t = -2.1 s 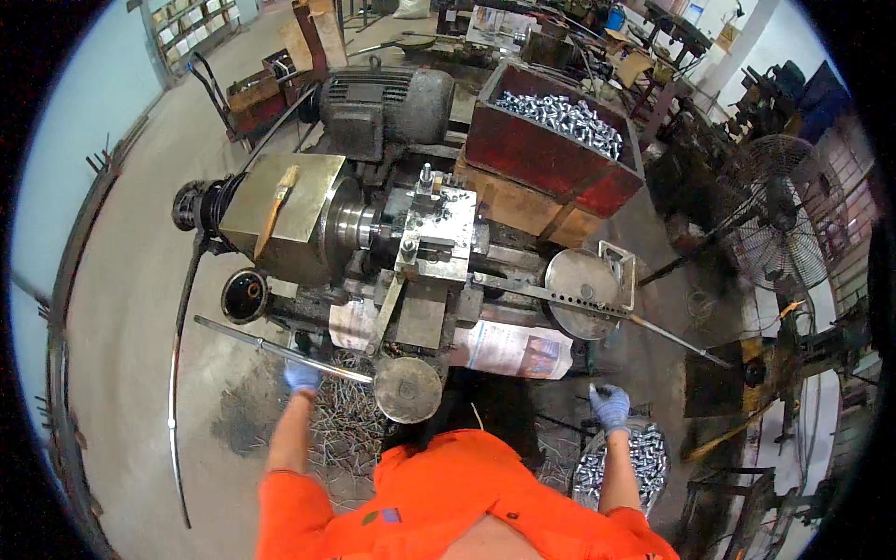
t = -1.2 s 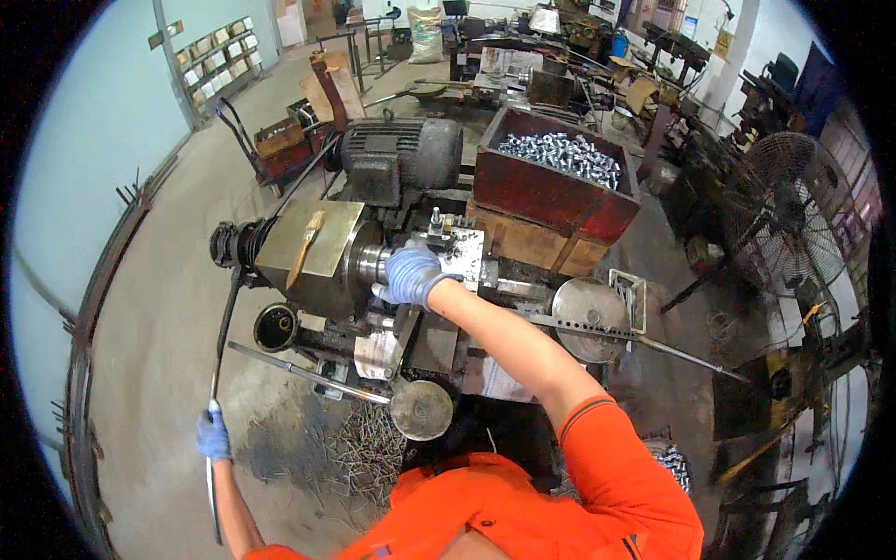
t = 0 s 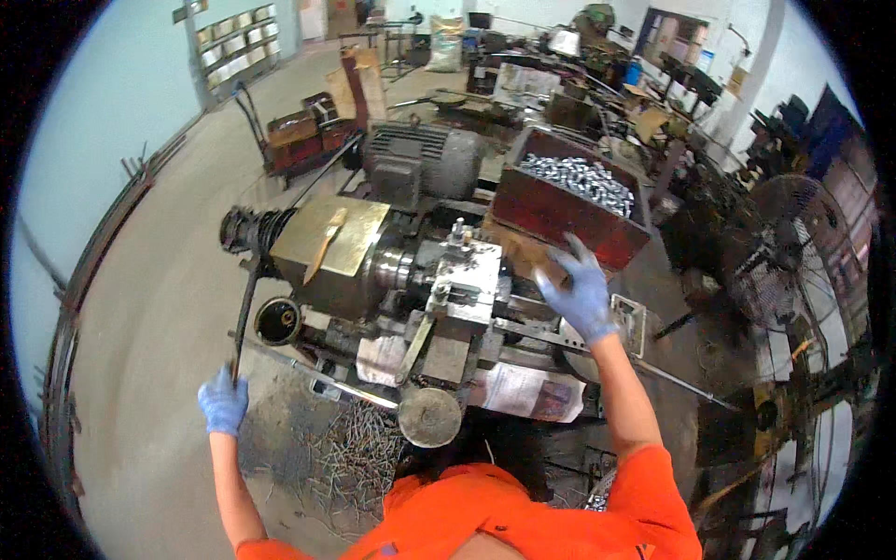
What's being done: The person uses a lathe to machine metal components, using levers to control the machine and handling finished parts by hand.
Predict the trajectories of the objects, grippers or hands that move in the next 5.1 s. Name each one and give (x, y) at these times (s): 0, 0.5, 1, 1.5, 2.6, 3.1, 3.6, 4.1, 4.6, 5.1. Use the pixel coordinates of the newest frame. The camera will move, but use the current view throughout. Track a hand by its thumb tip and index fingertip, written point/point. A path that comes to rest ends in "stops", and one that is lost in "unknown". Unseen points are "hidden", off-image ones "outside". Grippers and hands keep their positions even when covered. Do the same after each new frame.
wooden-handled brush: (325, 244) (329, 246) (411, 298) (333, 238) (327, 243) stops
long steel clamping lever: (235, 370) (232, 409) stops
small metal component: hidden hidden hidden hidden (634, 447) (496, 385) (488, 374) (471, 375) (470, 372) (456, 352)
left hand: (242, 378)/(228, 367) (333, 268)/(321, 249) (411, 308)/(403, 300) (316, 264)/(310, 251) (306, 316)/(308, 305) (504, 384)/(502, 362) (496, 378)/(499, 358) (469, 364)/(476, 345) (465, 366)/(469, 345) (355, 356)/(348, 332)
right hand: (539, 276)/(551, 251) (559, 388)/(566, 378) (564, 395)/(569, 389) (606, 411)/(615, 410) (620, 450)/(624, 450) (480, 415)/(493, 409) (466, 403)/(482, 394) (464, 413)/(470, 397) (462, 404)/(467, 389) (450, 370)/(452, 355)

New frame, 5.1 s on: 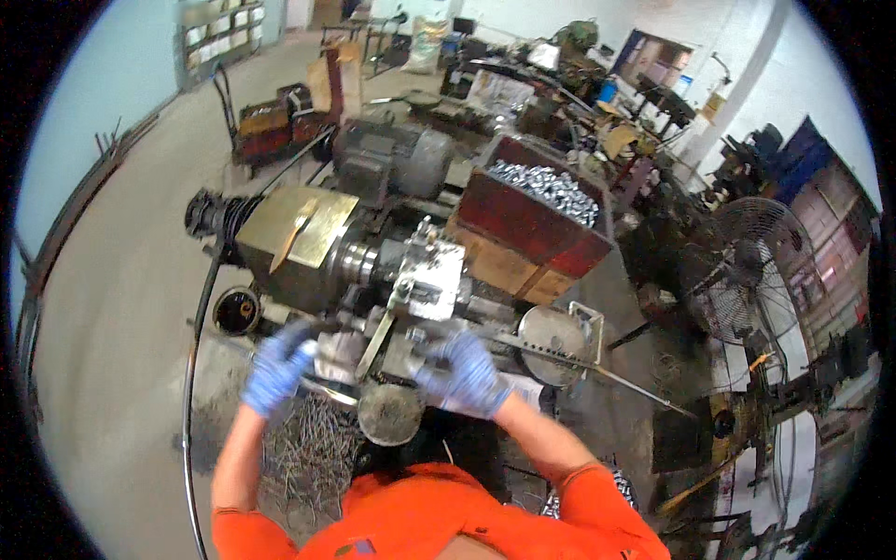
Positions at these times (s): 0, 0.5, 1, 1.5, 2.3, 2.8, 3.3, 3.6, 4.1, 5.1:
long steel clamping lever: (189, 385) (190, 398) (186, 403) (156, 379) stops
cross-slide lever with round hub: (305, 382) (305, 382) (305, 382) (305, 382) (305, 382) (305, 382) (285, 374) stops
steel feed lever with disc: (641, 391) (641, 391) (641, 391) (641, 391) (641, 391) (635, 388) (619, 424) (611, 441) stops
small metal component: (419, 349) (384, 273) (375, 270) (382, 266) (383, 271) (383, 271) (383, 271) hidden hidden hidden
left hand: (316, 348)/(309, 324) (196, 410)/(189, 406) (199, 416)/(187, 414) (154, 423)/(147, 411) (283, 383)/(275, 382) (237, 365)/(230, 360) (269, 328)/(257, 334) (268, 324)/(253, 332) stops
right hand: (412, 366)/(414, 351) (369, 288)/(396, 282) (360, 290)/(384, 277) (361, 288)/(388, 275) (501, 321)/(511, 317) (626, 391)/(638, 382) (620, 440)/(632, 441) (630, 497)/(637, 502) (632, 497)/(637, 504) (625, 503)/(633, 508)

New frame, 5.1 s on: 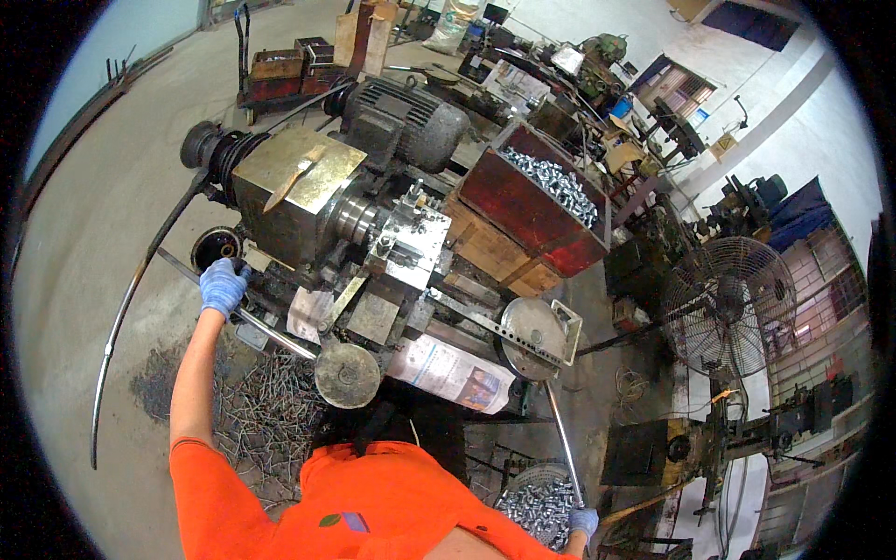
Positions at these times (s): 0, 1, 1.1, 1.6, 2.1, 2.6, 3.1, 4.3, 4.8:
steel feed lever with disc: (566, 445) (562, 447) (562, 450) (558, 450) (559, 454) (560, 454) (572, 440) (608, 364) (608, 364)
shiny lathe tool carriage: (410, 241) (407, 243) (408, 244) (408, 241) (412, 241) (411, 242) (399, 246) (428, 244) (428, 244)
left hand: (248, 268)/(236, 270) (245, 267)/(235, 266) (245, 266)/(234, 266) (244, 264)/(235, 264) (244, 263)/(236, 261) (246, 262)/(234, 265) (239, 264)/(229, 266) (251, 334)/(246, 331) (243, 343)/(237, 337)
right hand: (575, 509)/(582, 515) (571, 512)/(579, 518) (571, 513)/(578, 518) (564, 516)/(575, 517) (566, 514)/(572, 518) (561, 517)/(572, 521) (569, 440)/(579, 441) (481, 361)/(484, 359) (389, 282)/(393, 289)

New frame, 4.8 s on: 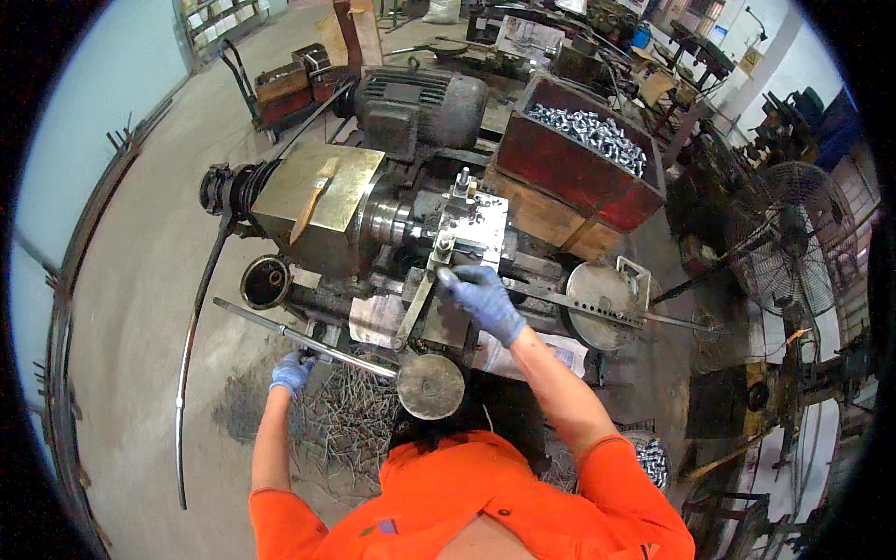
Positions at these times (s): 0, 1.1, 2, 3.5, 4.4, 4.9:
wooden-handled brush: (314, 200) (314, 200) (314, 200) (363, 226) (324, 197) (324, 197)
long steel clamping lever: (186, 357) (196, 355) (214, 377) stops
small metal component: (416, 230) (419, 228) (516, 158) hidden hidden hidden
left hand: (312, 359)/(306, 354) (190, 364)/(195, 377) (247, 296)/(225, 277) (357, 241)/(351, 232) (341, 321)/(334, 320) (357, 329)/(347, 325)
right hand: (443, 279)/(449, 283) (419, 258)/(438, 238) (502, 175)/(516, 166) (600, 366)/(605, 362) (620, 455)/(626, 460) (630, 442)/(631, 445)

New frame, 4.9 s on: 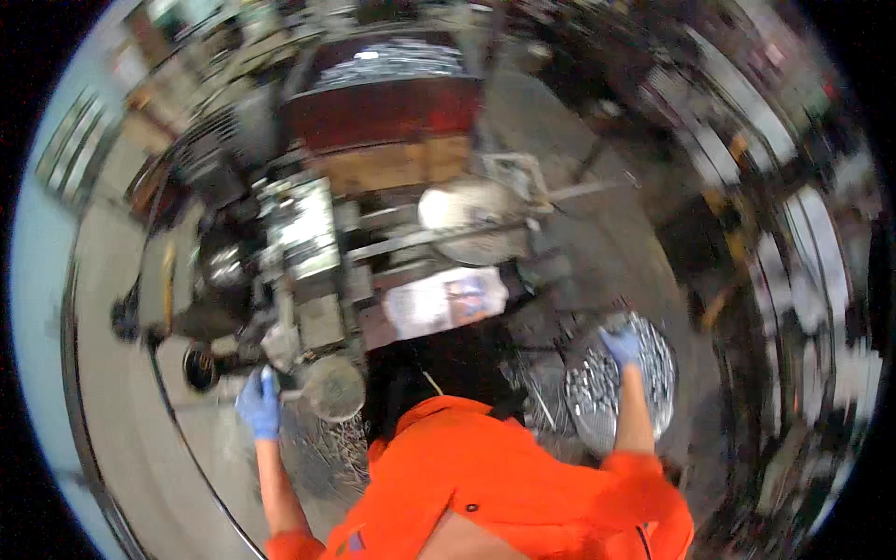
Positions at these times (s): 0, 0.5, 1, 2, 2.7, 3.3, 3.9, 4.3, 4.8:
long steel clamping lever: (189, 462) (189, 462) (207, 475) (169, 465) (180, 478) stops
steel feed lever with disc: (585, 189) (585, 189) (585, 189) (585, 189) (585, 189) (589, 192) (612, 279) stops
shiny lathe tool carriage: (302, 231) (302, 231) (302, 231) (302, 231) (302, 231) (332, 219) stops
small metal component: hidden (344, 253) (252, 256) stops
left hand: (268, 373)/(264, 373) (215, 392)/(212, 388) (211, 492)/(210, 491) (186, 498)/(179, 494) (267, 402)/(262, 403) (201, 392)/(197, 391) (220, 371)/(218, 379) stops
right hand: (600, 327)/(605, 328) (351, 278)/(353, 268) (244, 288)/(266, 258) (240, 264)/(256, 252) (456, 215)/(468, 211) (575, 204)/(587, 184) (658, 327)/(671, 332) (656, 337)/(670, 340) (658, 334)/(670, 342)

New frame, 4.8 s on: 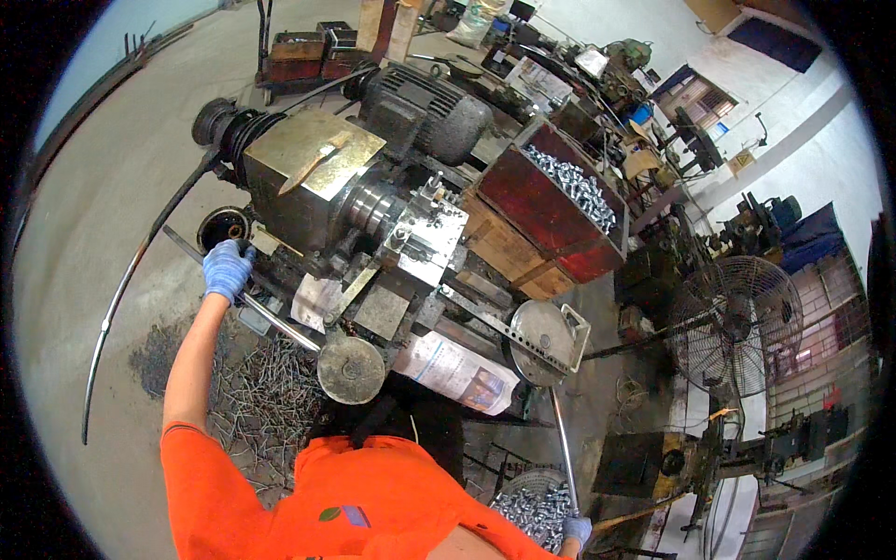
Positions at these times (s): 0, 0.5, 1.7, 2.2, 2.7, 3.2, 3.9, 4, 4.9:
steel feed lever with disc: (566, 452) (563, 453) (549, 459) (547, 463) (545, 466) (549, 463) (605, 387) stops
shiny lathe tool carriage: (426, 237) (425, 238) (410, 233) (411, 232) (407, 230) (422, 233) (434, 238) (429, 245) (429, 245)
left hand: (250, 249)/(242, 249) (251, 246)/(242, 246) (240, 243)/(233, 240) (242, 241)/(237, 239) (242, 241)/(236, 239) (240, 245)/(233, 241) (245, 249)/(239, 251) (224, 242)/(225, 245) (251, 322)/(246, 318)
right hand: (573, 513)/(577, 524) (568, 519)/(573, 525) (557, 526)/(564, 530) (554, 529)/(560, 532) (548, 531)/(556, 535) (549, 513)/(558, 516) (601, 386)/(618, 382) (591, 381)/(614, 374) (543, 383)/(548, 391)

